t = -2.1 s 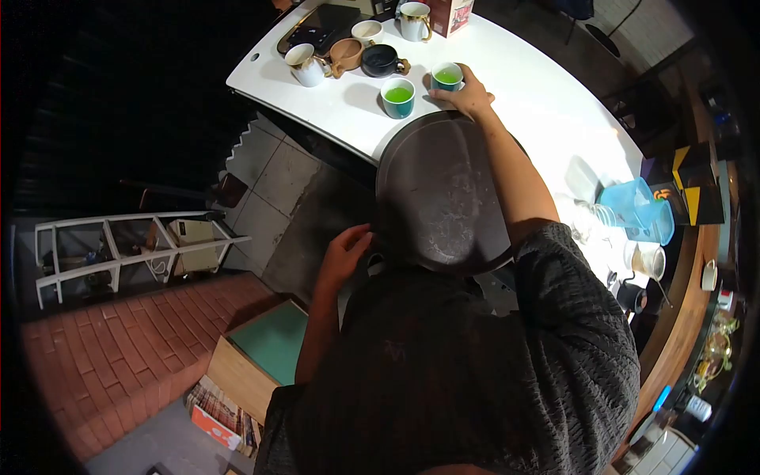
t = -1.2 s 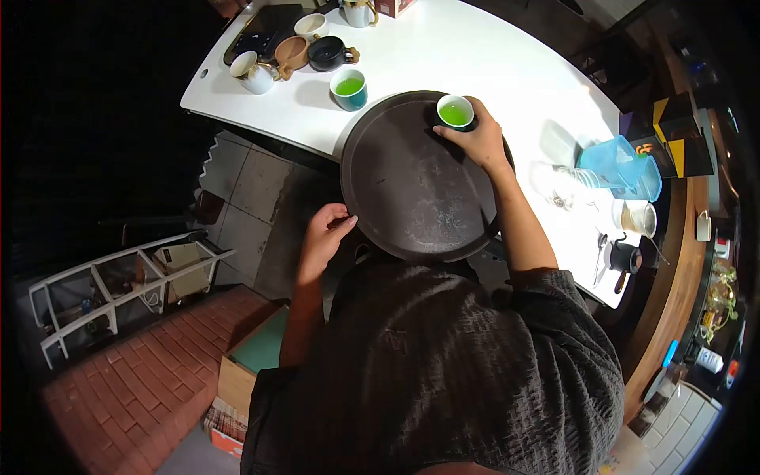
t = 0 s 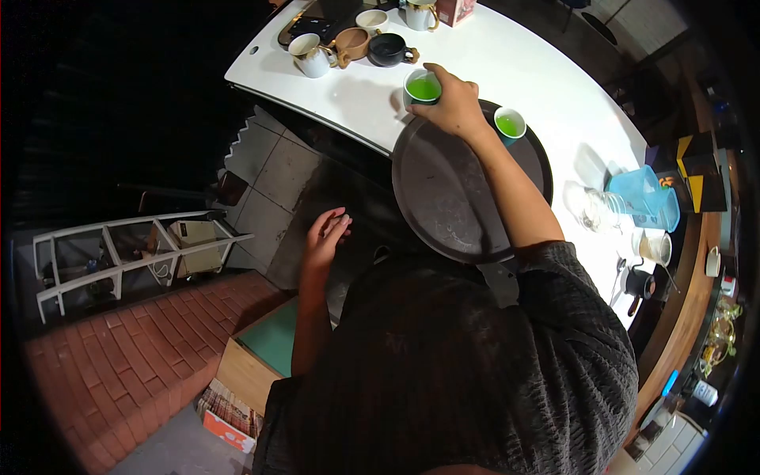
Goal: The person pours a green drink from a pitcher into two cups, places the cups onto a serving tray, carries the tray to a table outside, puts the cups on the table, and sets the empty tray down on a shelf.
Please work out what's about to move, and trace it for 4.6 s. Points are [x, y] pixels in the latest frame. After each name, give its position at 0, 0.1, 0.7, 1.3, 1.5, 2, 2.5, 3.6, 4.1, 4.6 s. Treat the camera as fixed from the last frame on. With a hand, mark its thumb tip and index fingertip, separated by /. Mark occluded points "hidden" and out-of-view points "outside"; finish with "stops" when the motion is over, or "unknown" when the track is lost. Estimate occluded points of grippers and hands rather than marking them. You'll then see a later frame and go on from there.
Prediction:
round dark brown serving tray: [468, 183] [468, 183] [468, 183] [468, 183] [470, 180] [459, 186] [306, 197] [157, 104] [178, 43] [223, 3]
teal paper cup of green drink: [509, 126] [509, 126] [509, 126] [509, 126] [509, 126] [495, 123] [278, 127] [132, 69] [172, 9] outside
teal paper cup of green drink: [423, 90] [443, 107] [482, 187] [472, 188] [472, 188] [452, 198] [283, 226] [134, 111] [159, 45] [205, 1]
left hand: [343, 218]/[343, 211] [354, 212]/[355, 204] [385, 185]/[387, 181] [404, 172]/[397, 173] [405, 159]/[397, 158] [379, 172]/[374, 167] [220, 224]/[221, 216] [122, 132]/[123, 128] [151, 49]/[158, 41] outside
right hand: [412, 109]/[427, 66] [432, 127]/[453, 78] [469, 202]/[506, 159] [532, 165]/[555, 150] [535, 163]/[549, 154] [535, 161]/[534, 150] [359, 140]/[366, 120] [166, 52]/[175, 50] [186, 15]/[203, 9] outside

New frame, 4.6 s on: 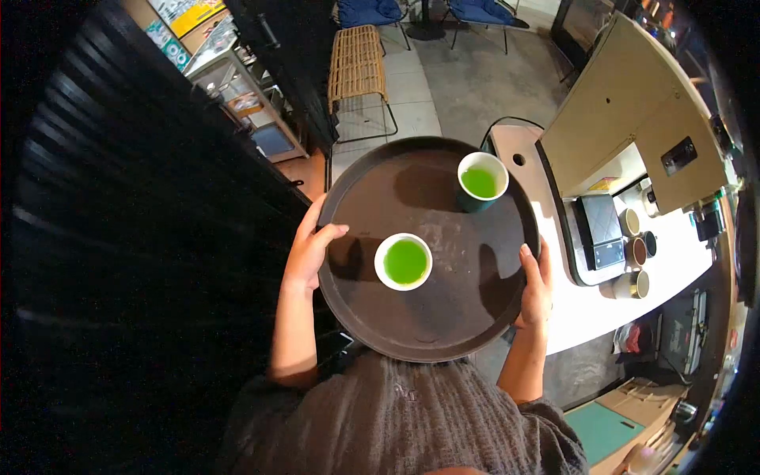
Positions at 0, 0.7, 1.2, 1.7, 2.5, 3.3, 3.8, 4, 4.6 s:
round dark brown serving tray: [427, 248] [462, 130] [425, 55] [422, 25] outside outside outside outside outside
teal paper cup of green drink: [481, 182] [521, 94] [471, 24] outside outside outside outside outside outside
teal paper cup of green drink: [404, 261] [434, 110] [409, 44] [409, 18] outside outside outside outside outside
left hand: [341, 228]/[335, 195] [408, 78]/[410, 69] [387, 21]/[390, 23] [383, 2]/[388, 4] outside outside outside outside outside
right hand: [525, 248]/[530, 232] [540, 150]/[550, 159] [486, 55]/[499, 65] [480, 25]/[484, 26] outside outside outside outside outside

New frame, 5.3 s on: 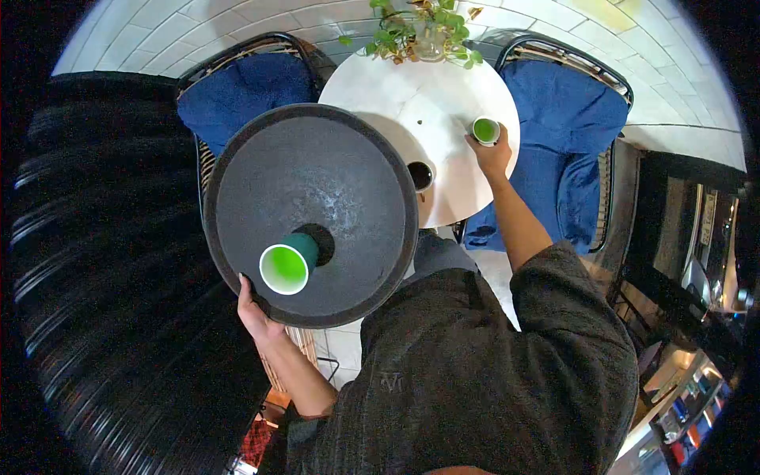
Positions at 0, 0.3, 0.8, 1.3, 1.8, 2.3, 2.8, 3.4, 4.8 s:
round dark brown serving tray: [311, 215] [318, 213] [315, 219] [288, 262] [271, 262] [238, 278] [254, 291] [269, 294] outside
teal paper cup of green drink: [289, 264] [293, 261] [296, 247] [266, 317] [269, 266] [363, 115] [351, 123] [318, 135] hidden
left hand: [241, 275]/[253, 259] [246, 274]/[254, 259] [242, 279]/[252, 260] [228, 296]/[242, 277] [223, 291]/[235, 277] [206, 317]/[212, 306] [223, 334]/[231, 325] [245, 341]/[247, 333] outside
right hand: [466, 137]/[493, 123] [465, 135]/[494, 120] [470, 158]/[490, 132] [276, 339]/[250, 299] [259, 290]/[264, 238] [347, 131]/[366, 102] [344, 135]/[348, 112] [312, 148]/[318, 116] [290, 465]/[291, 452]

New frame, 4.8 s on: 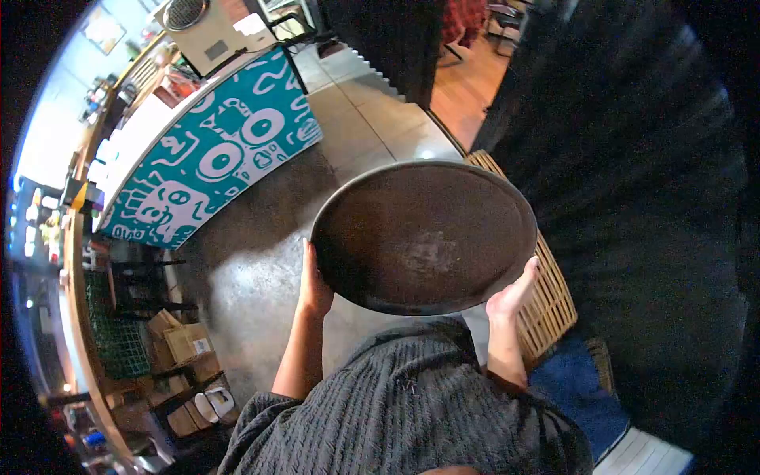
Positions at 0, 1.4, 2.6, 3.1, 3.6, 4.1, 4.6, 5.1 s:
round dark brown serving tray: [424, 237] [346, 5] outside outside outside [207, 18] [189, 34] [192, 43]
left hand: [303, 240]/[327, 224] [284, 7]/[294, 9] outside outside outside/[229, 4] [187, 24]/[191, 29] [170, 40]/[173, 43] [175, 48]/[175, 53]
right hand: [538, 257]/[523, 244] outside outside outside outside [224, 0]/[220, 6] [206, 17]/[204, 23] [204, 29]/[209, 31]

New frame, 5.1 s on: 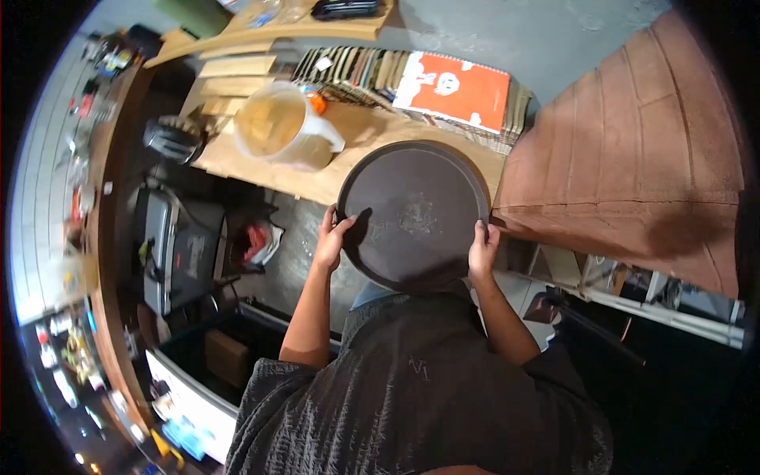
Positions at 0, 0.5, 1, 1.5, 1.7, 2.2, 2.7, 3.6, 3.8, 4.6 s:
round dark brown serving tray: [414, 216] [416, 194] [417, 192] [411, 199] [411, 199] hidden hidden hidden hidden hidden
left hand: [353, 217]/[343, 204] [358, 179]/[361, 170] [338, 194]/[342, 188] [239, 360]/[255, 362] [228, 409]/[232, 399] [213, 441]/[218, 437] [192, 421]/[193, 416] [168, 405]/[170, 401] unknown
right hand: [481, 222]/[484, 222] [467, 212]/[485, 215] [463, 219]/[483, 205] [360, 243]/[352, 232] [293, 277]/[284, 268] [189, 353]/[187, 349] [138, 287]/[133, 278] [145, 265]/[156, 251] [146, 263]/[156, 249] [144, 312]/[142, 308]

